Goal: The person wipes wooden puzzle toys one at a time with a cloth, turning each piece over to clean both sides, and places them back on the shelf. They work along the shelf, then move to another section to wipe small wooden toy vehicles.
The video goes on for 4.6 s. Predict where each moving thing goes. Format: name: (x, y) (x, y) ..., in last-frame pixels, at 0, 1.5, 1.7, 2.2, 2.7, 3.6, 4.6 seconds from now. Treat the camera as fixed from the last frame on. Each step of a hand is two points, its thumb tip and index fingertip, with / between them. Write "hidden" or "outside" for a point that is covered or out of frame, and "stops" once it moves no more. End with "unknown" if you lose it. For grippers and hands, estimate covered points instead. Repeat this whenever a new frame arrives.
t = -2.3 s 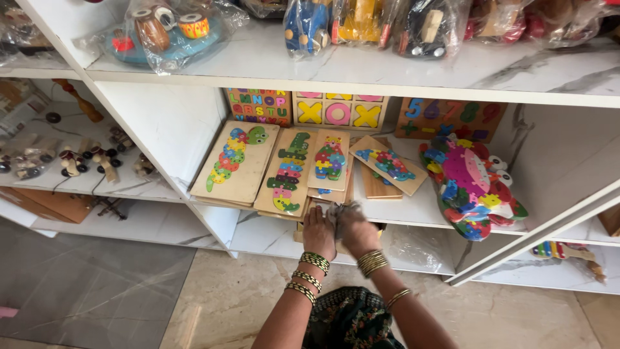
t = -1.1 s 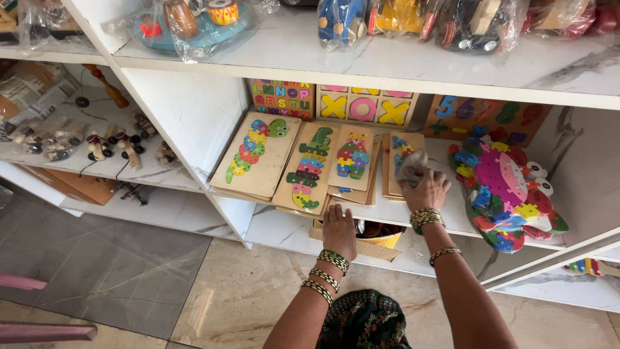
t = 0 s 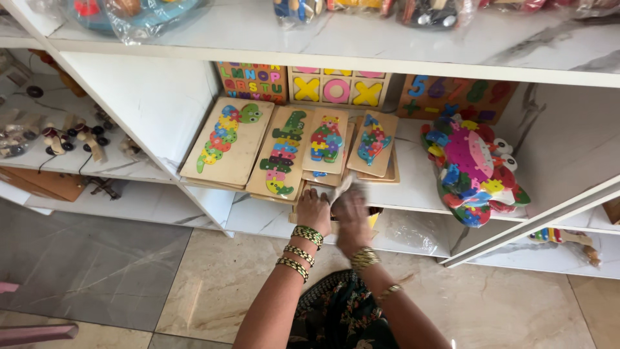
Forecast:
grey cleaning cloth: (349, 190) (418, 185) (402, 191) (419, 187) (411, 183) (341, 193) (446, 178)
left hand: (324, 210)/(321, 195) (325, 212)/(321, 190) (325, 215)/(322, 186) (327, 225)/(323, 183) (329, 229)/(324, 184) (328, 216)/(323, 205) (325, 222)/(316, 205)
right hand: (341, 221)/(336, 191) (417, 212)/(410, 179) (399, 217)/(385, 184) (411, 219)/(412, 182) (397, 209)/(410, 173) (329, 207)/(327, 197) (448, 191)/(440, 168)

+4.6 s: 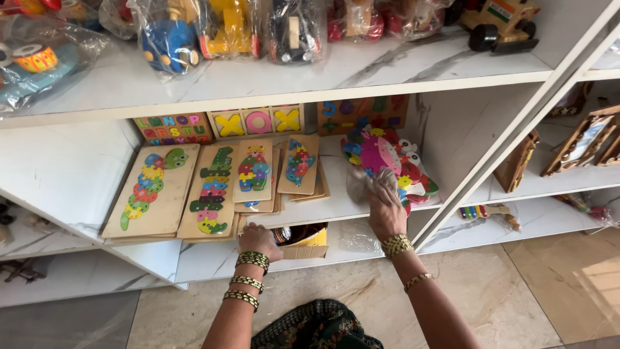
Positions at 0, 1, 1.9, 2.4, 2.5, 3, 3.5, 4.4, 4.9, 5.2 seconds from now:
grey cleaning cloth: (371, 184) (378, 173) (418, 200) (411, 195) (413, 197) (413, 205) (414, 181) (394, 179) (391, 171) (390, 169)
left hand: (274, 250)/(263, 236) (369, 195)/(370, 171) (366, 192)/(372, 174) (368, 188)/(366, 175) (369, 189)/(366, 176) (368, 189)/(367, 175) (363, 194)/(372, 173) (365, 195)/(369, 173) (368, 200)/(371, 180) (364, 205)/(376, 180)
right hand: (375, 195)/(364, 176) (355, 190)/(354, 167) (413, 201)/(419, 198) (398, 207)/(395, 185) (403, 210)/(404, 190) (387, 222)/(399, 211) (379, 184)/(394, 164) (365, 185)/(360, 173) (368, 181)/(367, 171) (368, 172)/(367, 170)

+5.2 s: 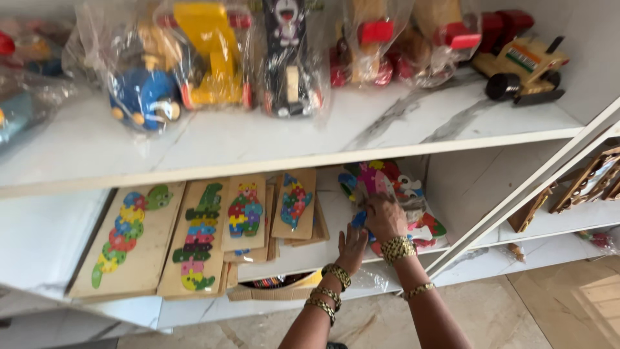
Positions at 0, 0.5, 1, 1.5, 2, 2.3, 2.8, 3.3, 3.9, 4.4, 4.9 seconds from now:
grey cleaning cloth: (391, 202) (388, 209) (409, 213) (388, 219) (468, 167) (570, 170) (553, 156) (531, 132) (533, 110) (543, 133) (489, 119)
left hand: (365, 239)/(376, 213) (367, 250)/(375, 231) (381, 244)/(367, 223) (372, 257)/(358, 241) (422, 215)/(404, 167) (407, 225)/(398, 179) (379, 230)/(376, 197) (358, 228)/(357, 193) (438, 232)/(440, 178) (543, 147)/(519, 97) (488, 146)/(479, 122)
right hand: (368, 205)/(366, 202) (382, 211)/(376, 205) (378, 220)/(380, 197) (387, 224)/(378, 211) (456, 174)/(458, 154) (598, 164)/(587, 157) (551, 155)/(552, 145) (516, 135)/(516, 105) (521, 121)/(521, 98) (549, 140)/(535, 122) (492, 119)/(480, 95)

